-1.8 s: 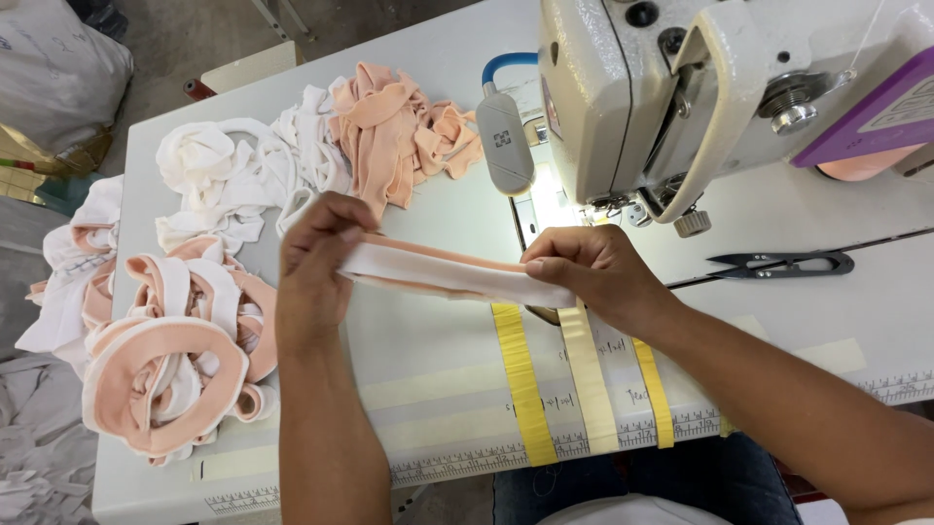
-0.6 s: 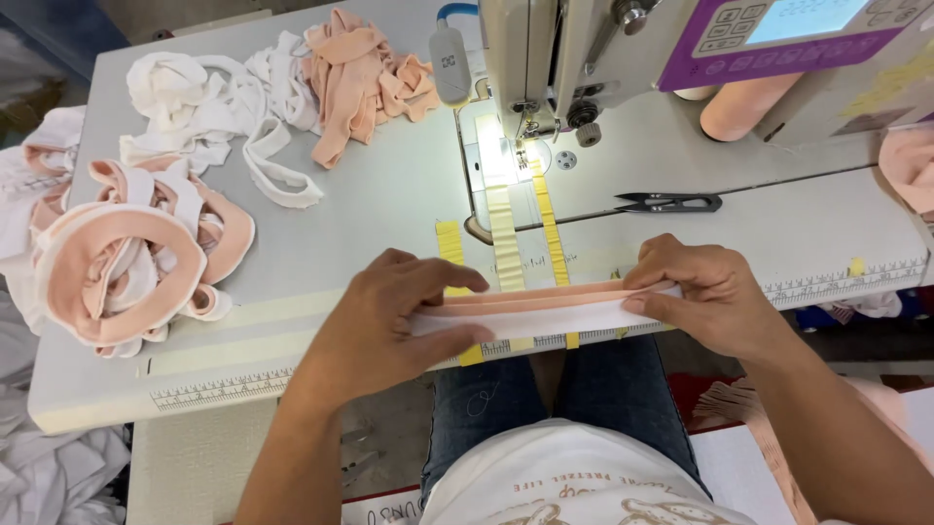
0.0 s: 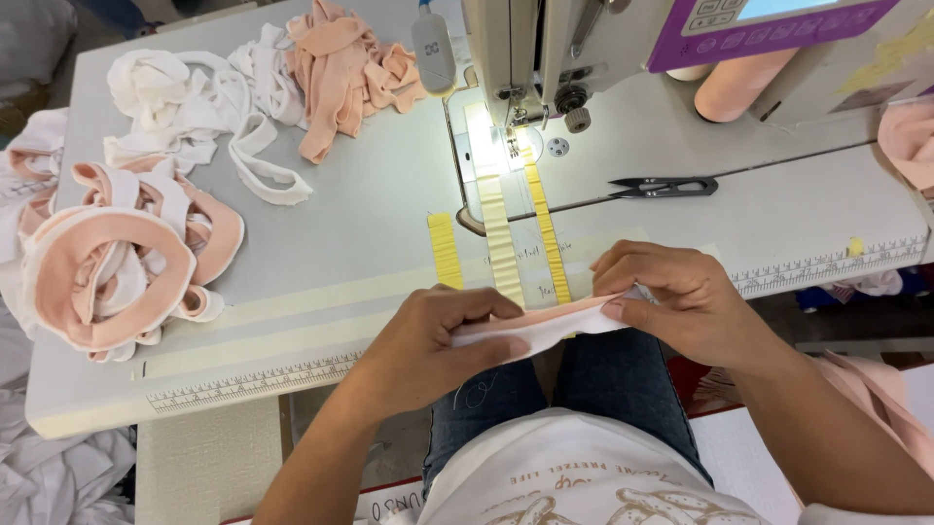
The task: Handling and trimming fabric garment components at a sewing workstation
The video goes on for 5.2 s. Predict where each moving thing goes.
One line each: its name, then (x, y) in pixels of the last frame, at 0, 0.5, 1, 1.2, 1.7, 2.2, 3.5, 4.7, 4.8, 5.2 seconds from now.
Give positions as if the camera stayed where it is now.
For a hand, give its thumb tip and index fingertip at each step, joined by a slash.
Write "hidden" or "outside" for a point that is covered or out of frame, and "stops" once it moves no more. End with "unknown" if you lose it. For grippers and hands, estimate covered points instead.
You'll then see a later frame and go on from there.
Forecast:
white and peach fabric loop band: (537, 327) (541, 348) (507, 318) (501, 301) (503, 327) (554, 323) (571, 283) (509, 246) (509, 246) (497, 253)
left hand: (511, 342)/(519, 338) (530, 339)/(538, 346) (431, 299)/(436, 315) (390, 291)/(372, 306) (482, 353)/(467, 320) (510, 319)/(529, 306) (570, 365)/(571, 343) (317, 275)/(380, 207) (327, 271)/(380, 206) (430, 259)/(358, 213)
right hand: (602, 309)/(590, 307) (559, 337)/(555, 345) (595, 311)/(580, 325) (619, 291)/(610, 308) (572, 323)/(570, 320) (608, 283)/(591, 256) (663, 275)/(572, 162) (707, 213)/(609, 158) (703, 214)/(611, 158) (675, 221)/(590, 164)

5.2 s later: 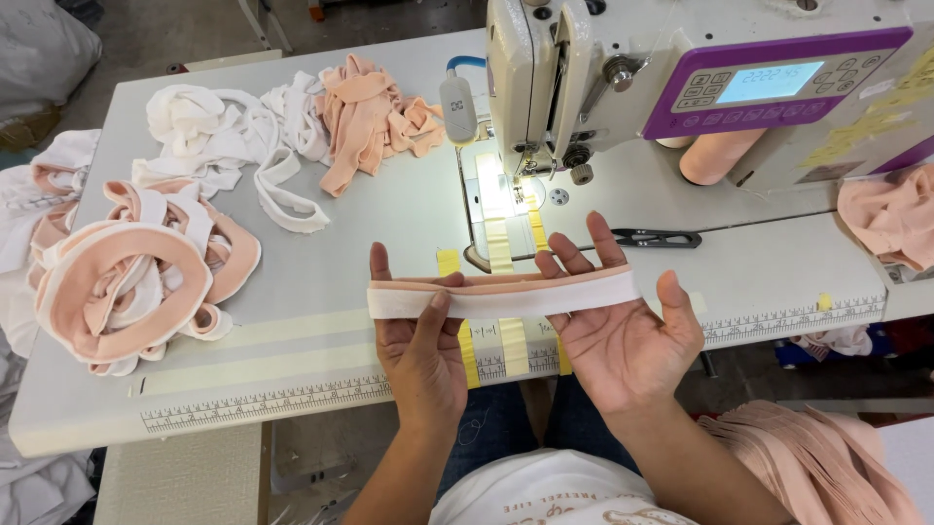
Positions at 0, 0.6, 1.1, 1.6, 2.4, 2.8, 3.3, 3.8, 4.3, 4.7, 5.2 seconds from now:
white and peach fabric loop band: (502, 295) (502, 298) (497, 303) (495, 338) (311, 272) (331, 279) (325, 290) stops
left hand: (441, 297)/(374, 250) (473, 304)/(377, 255) (439, 294)/(376, 254) (357, 335)/(367, 349) (362, 282)/(388, 267) (310, 285)/(321, 284) (397, 298)/(395, 291) (507, 234)/(497, 200) (465, 189)/(467, 174) (528, 275)/(522, 269) (544, 385)/(560, 363)
right hand: (666, 274)/(591, 220) (654, 282)/(582, 225) (647, 282)/(574, 229) (699, 310)/(606, 328) (572, 297)/(557, 261) (630, 268)/(636, 234) (578, 265)/(571, 243) (544, 224)/(529, 221) (547, 236)/(531, 230) stops

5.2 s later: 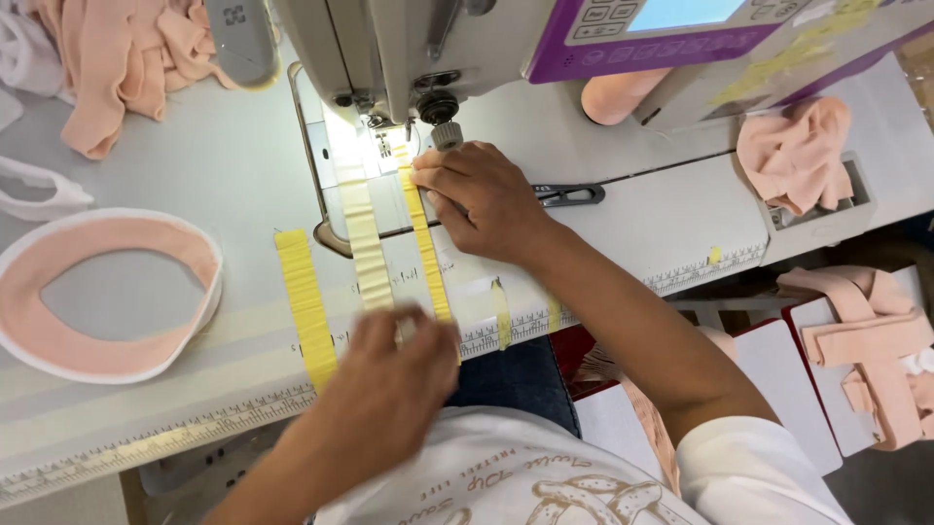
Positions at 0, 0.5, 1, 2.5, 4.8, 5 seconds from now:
white and peach fabric loop band: (107, 295) (124, 302) outside outside hidden (166, 355)
black thread snips: (563, 194) (563, 194) (563, 194) (563, 194) (521, 203) (369, 255)
left hand: (432, 382)/(451, 350) (220, 340)/(233, 320) unknown
right hand: (435, 190)/(415, 181) (564, 226)/(546, 208) (576, 219)/(573, 184) (573, 225)/(575, 185) (544, 210)/(523, 198) (374, 271)/(387, 267)

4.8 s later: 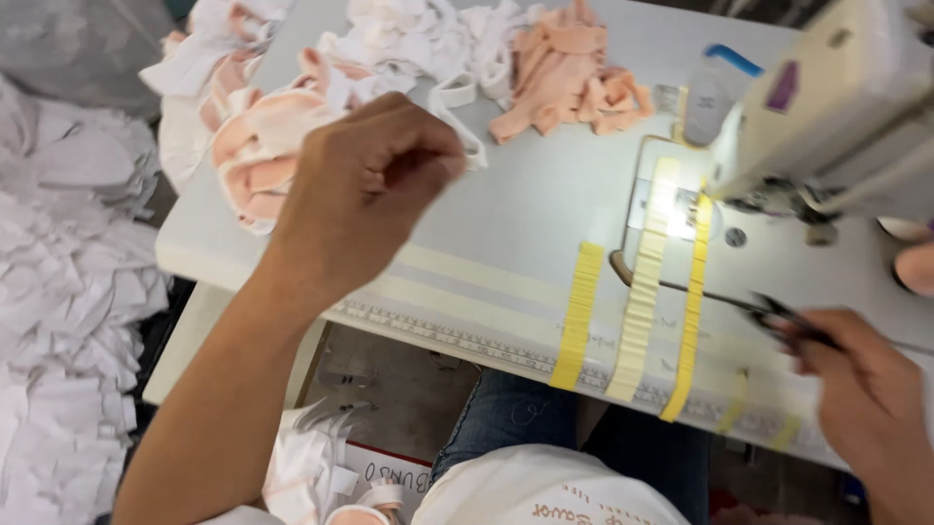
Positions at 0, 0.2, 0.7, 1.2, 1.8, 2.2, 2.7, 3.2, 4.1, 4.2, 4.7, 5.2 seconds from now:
white and peach fabric loop band: hidden (549, 294) (615, 323) (617, 325) (639, 368) (641, 375) (636, 388) (644, 376) (663, 364) (663, 361) (700, 377) (694, 378)
black thread snips: (795, 325) (694, 300) (713, 287) (724, 287) (755, 354) (731, 383) (722, 395) (716, 368) (877, 417) (872, 418) (855, 508) (840, 507)
left hand: (445, 160)/(456, 178) (583, 209)/(580, 223) (622, 213)/(621, 219) (604, 301)/(622, 285) (661, 362)/(646, 353) (681, 383)/(676, 381) (675, 398)/(671, 388) (649, 343)/(656, 346) (532, 305)/(520, 317) (536, 311)/(520, 319) (571, 330)/(562, 346) (568, 335)/(555, 349)
right hand: (812, 343)/(789, 323) (682, 314)/(680, 316) (686, 286)/(710, 317) (670, 308)/(646, 300) (680, 364)/(685, 362) (712, 394)/(689, 381) (706, 411)/(707, 407) (679, 411)/(656, 363) (811, 447)/(782, 425) (804, 437)/(779, 427) (816, 431)/(826, 433) (812, 430)/(823, 433)

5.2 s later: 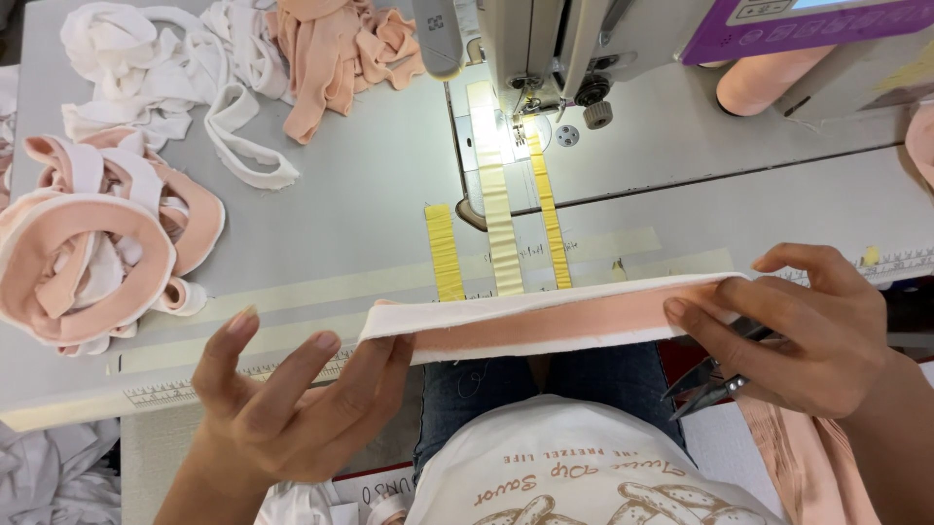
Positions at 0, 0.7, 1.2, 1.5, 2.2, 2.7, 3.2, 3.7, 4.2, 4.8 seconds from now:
white and peach fabric loop band: (543, 318) (535, 299) (491, 282) (494, 261) (504, 221) (496, 220) (487, 213) (479, 199) (465, 170) (461, 172)
black thread snips: (708, 384) (688, 349) (584, 261) (581, 312) (655, 195) stops
left hand: (400, 337)/(389, 360) (392, 305)/(400, 323) (403, 263)/(409, 276) (473, 183)/(473, 190) (531, 199)/(502, 144) (526, 213)/(503, 153) (487, 162)/(478, 136) (452, 145)/(455, 125) (405, 127)/(409, 100) (310, 96)/(315, 82)
right hand: (677, 311)/(683, 311) (690, 312)/(648, 285) (582, 294)/(577, 296) (573, 334)/(554, 321) (573, 204)/(551, 181) (554, 200)/(530, 193) (562, 205)/(534, 206) (555, 192)/(522, 182) (559, 201)/(511, 193) (568, 182)/(539, 178)

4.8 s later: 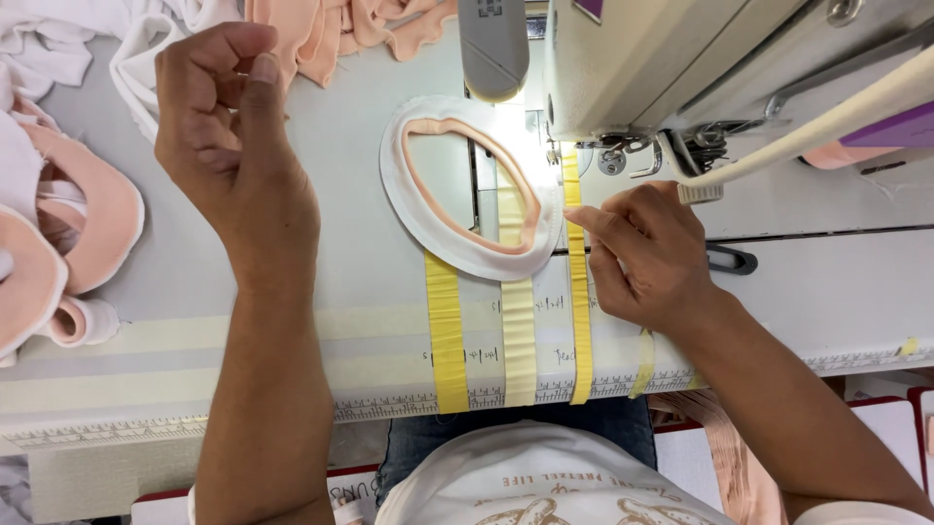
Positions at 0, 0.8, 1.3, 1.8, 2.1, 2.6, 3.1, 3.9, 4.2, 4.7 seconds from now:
white and peach fabric loop band: (470, 187) (468, 188) (464, 297) (492, 337) (528, 366) (438, 308) (415, 274) (435, 284) (434, 256) (347, 290)
left hand: (257, 67)/(267, 46) (490, 244)/(485, 206) (446, 316)/(481, 219) (497, 384)/(478, 272) (491, 405)/(506, 303) (516, 441)/(555, 303) (482, 390)/(371, 240) (482, 375)/(353, 209) (419, 292)/(357, 147) (129, 216)/(126, 128)
right hand: (608, 223)/(573, 215) (598, 217)/(573, 210) (590, 353)/(563, 324) (554, 401)/(542, 407) outside (606, 402)/(591, 392) (500, 395)/(485, 383) (495, 395)/(490, 403) (480, 337)/(469, 302) (475, 424)/(460, 419)

